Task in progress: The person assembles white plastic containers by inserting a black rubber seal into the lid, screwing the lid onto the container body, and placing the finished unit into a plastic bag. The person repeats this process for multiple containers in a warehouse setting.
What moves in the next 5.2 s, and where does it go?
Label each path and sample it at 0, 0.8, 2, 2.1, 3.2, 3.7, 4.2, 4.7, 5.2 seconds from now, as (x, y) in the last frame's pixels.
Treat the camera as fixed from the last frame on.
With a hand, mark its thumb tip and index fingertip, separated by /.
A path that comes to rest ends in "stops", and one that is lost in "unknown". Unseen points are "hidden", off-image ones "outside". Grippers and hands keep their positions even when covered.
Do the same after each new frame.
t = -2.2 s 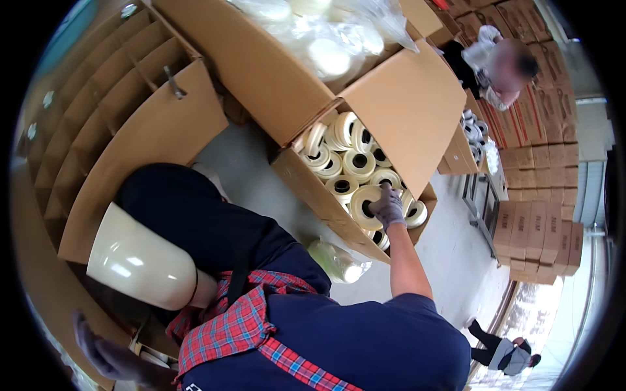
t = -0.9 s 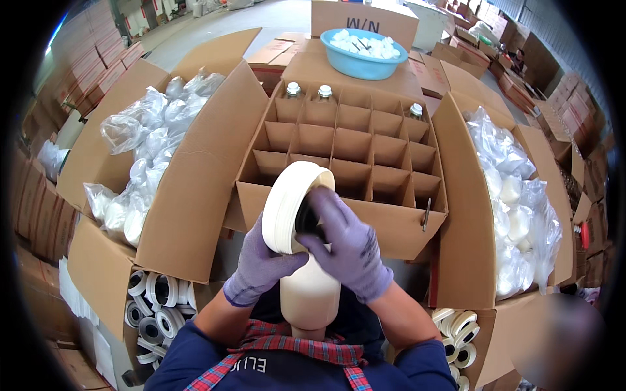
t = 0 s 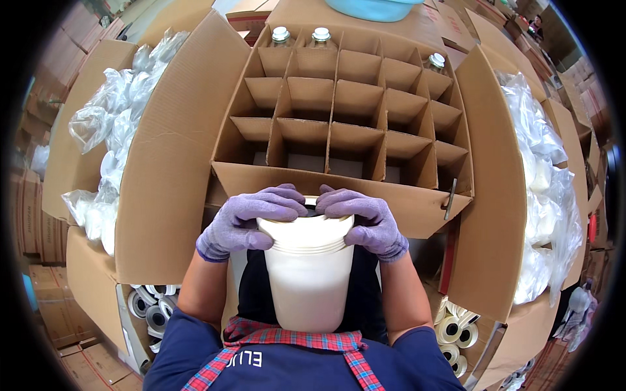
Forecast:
cream thermos jug: (309, 283) (307, 271) (286, 279) (295, 276) (310, 325) (337, 327) (316, 347) (330, 337) (318, 345)
cream round lid with black center: (307, 223) (312, 223) (301, 230) (307, 226) (326, 299) (382, 325) (345, 365) (363, 353) (347, 366)
small metal pronged tool: (450, 198) (450, 198) (450, 198) (450, 198) (450, 198) (462, 186) (358, 366) (407, 352) (360, 366)
left hand: (267, 255)/(295, 217) (268, 206)/(287, 193) (291, 197)/(309, 179) (292, 199)/(308, 179) (312, 242)/(338, 232) (312, 317)/(314, 301) (298, 333)/(297, 310) (299, 349)/(288, 324) (298, 331)/(294, 306)
right hand: (346, 242)/(326, 215) (331, 277)/(328, 223) (322, 330)/(325, 230) (325, 314)/(332, 223) (385, 292)/(376, 268) (460, 201)/(460, 197) (370, 385)/(358, 383) (407, 365)/(403, 357) outside/(361, 385)

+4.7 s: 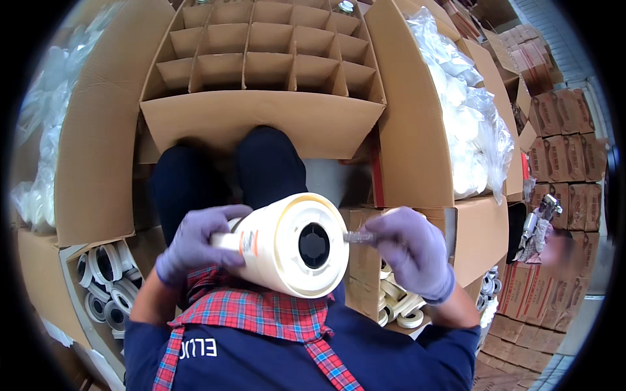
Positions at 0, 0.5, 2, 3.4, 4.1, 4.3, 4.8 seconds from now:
cream thermos jug: (274, 246) (265, 259) (270, 178) (244, 199) (244, 199) (244, 199) (252, 218)
cream round lid with black center: (312, 245) (299, 264) hidden hidden hidden hidden hidden
small metal pronged tool: (359, 238) (313, 264) hidden (365, 100) stops
clear plastic bag: (41, 93) (41, 93) (41, 93) (96, 13) (220, 61) (215, 96) (242, 193)
left hand: (246, 267)/(227, 243) (238, 243)/(229, 220) (270, 198)/(250, 187) outside (159, 75)/(168, 61) (188, 130)/(193, 117) (217, 293)/(217, 271)
right hand: (364, 244)/(356, 235) (339, 288)/(322, 276) (357, 143)/(344, 118) (205, 78)/(232, 27) (289, 71)/(277, 57) (265, 119)/(259, 111) (311, 280)/(297, 271)

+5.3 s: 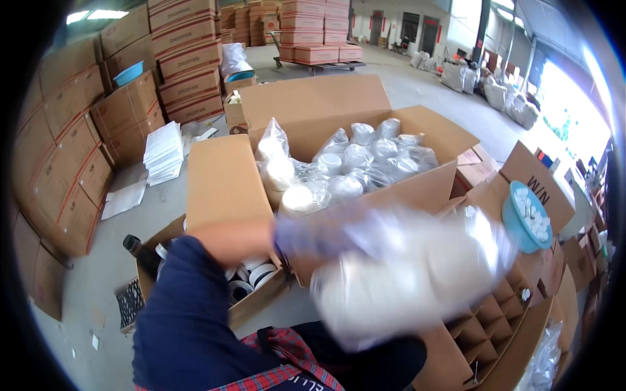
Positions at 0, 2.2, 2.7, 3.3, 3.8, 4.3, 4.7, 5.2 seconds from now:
cream thermos jug: (401, 283) (310, 142) stops
clear plastic bag: (416, 274) (309, 136) stops
pale lavender-white thermos jug: (344, 192) (344, 192) (338, 167) (354, 134) (399, 358) (427, 339) (432, 331) (395, 356)
silvery glass thermos liner: (523, 294) (523, 294) (523, 294) (523, 294) (523, 294) (523, 300) (530, 286) (452, 309)
left hand: (375, 253)/(381, 245) (302, 158)/(303, 164) (326, 168)/(321, 165) (347, 115)/(336, 107) (375, 334)/(379, 331) (413, 334)/(413, 333) (439, 279)/(442, 284) (436, 301)/(449, 279)
right hand: outside (401, 372)/(400, 368) (401, 371)/(400, 366) (392, 381)/(398, 374) (415, 366)/(428, 360) (524, 288)/(530, 288) (537, 279)/(545, 276) (467, 300)/(491, 285)

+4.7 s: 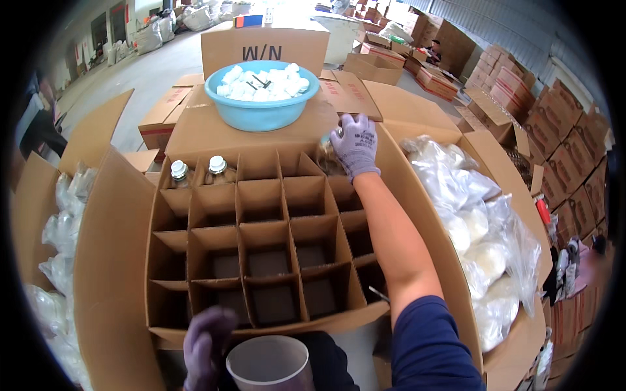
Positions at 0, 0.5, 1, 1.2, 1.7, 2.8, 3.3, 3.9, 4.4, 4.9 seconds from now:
pale lavender-white thermos jug: (271, 369) outside outside outside outside (378, 377) outside outside (309, 381) (319, 376)
silvery glass thermos liner: (335, 152) (250, 332) (332, 381) (330, 388) outside (318, 388) hidden hidden hidden hidden
left hand: (197, 333)/(216, 311) (229, 346)/(217, 294) outside outside outside outside outside/(248, 390) outside outside outside
right hand: (336, 134)/(342, 122) (247, 330)/(254, 268) outside/(326, 372) outside/(379, 387) (384, 390)/(382, 371) (384, 383)/(391, 361) outside/(389, 372) outside/(365, 376) (342, 362)/(346, 350) (351, 359)/(350, 350)

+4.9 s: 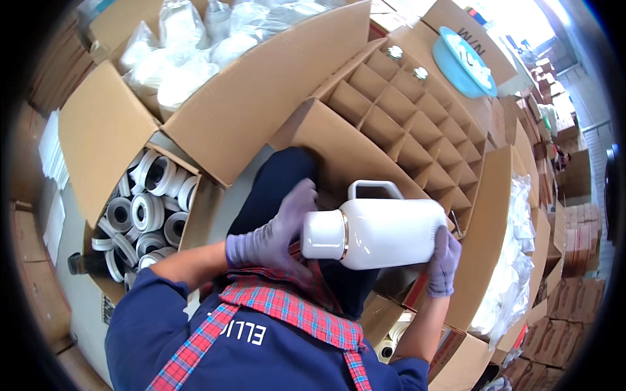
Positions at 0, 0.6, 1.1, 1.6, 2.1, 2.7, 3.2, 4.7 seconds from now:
pale lavender-white thermos jug: (391, 234) (353, 242) (357, 248) (349, 242) (349, 242) (349, 242) (349, 242) (351, 235)
pale lavender-white thermos cup cap: (323, 235) (310, 272) (315, 286) (313, 287) (313, 287) (313, 287) hidden hidden
white round lid with black center: hidden hidden (130, 234) (292, 209) (424, 151) (423, 143) (450, 167) (391, 192)
left hand: (322, 258)/(331, 209) (159, 219)/(152, 209) (148, 223)/(132, 217) (265, 259)/(282, 263) (410, 180)/(413, 124) (414, 184)/(418, 116) (428, 195)/(464, 149) (374, 182)/(374, 171)
right hand: (441, 224)/(429, 229) (380, 208)/(391, 201) (390, 226)/(395, 198) (378, 234)/(378, 185) (460, 195)/(492, 172) (419, 169)/(439, 138) (451, 169)/(436, 159) (421, 212)/(404, 199)

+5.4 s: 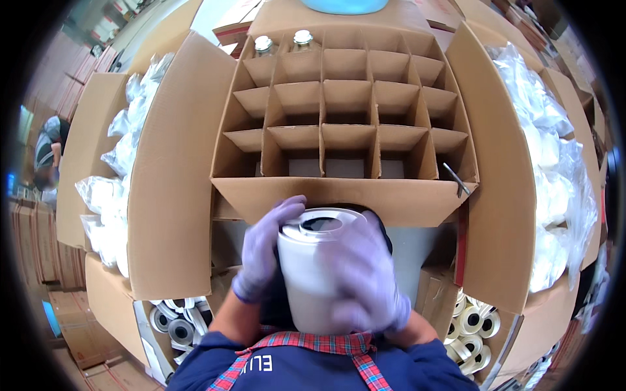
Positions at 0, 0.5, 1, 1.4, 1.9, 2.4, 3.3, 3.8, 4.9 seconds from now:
small metal pronged tool: (456, 179) (456, 179) (456, 156) (361, 344) (379, 346) (375, 343) (375, 355) (357, 365) hidden
pale lavender-white thermos jug: (318, 283) (291, 328) (332, 316) (313, 325) (340, 322) (335, 326) (332, 329) (328, 333) (299, 260)
white round lid with black center: (321, 227) (300, 365) (344, 319) (336, 347) (381, 339) (369, 348) (370, 350) (357, 356) (287, 224)
left hand: (276, 225)/(295, 205) (319, 277)/(322, 287) (294, 298)/(305, 288) (340, 303)/(348, 299) (330, 302)/(331, 302) (321, 308)/(327, 300) (320, 309)/(326, 300) (334, 302)/(342, 298) (275, 306)/(282, 300)
right hand: (332, 303)/(321, 251) outside/(296, 387) (462, 149)/(465, 145) outside/(355, 385) (370, 370)/(381, 364) (390, 375)/(373, 370) (382, 374)/(365, 363) outside (443, 152)/(453, 157)

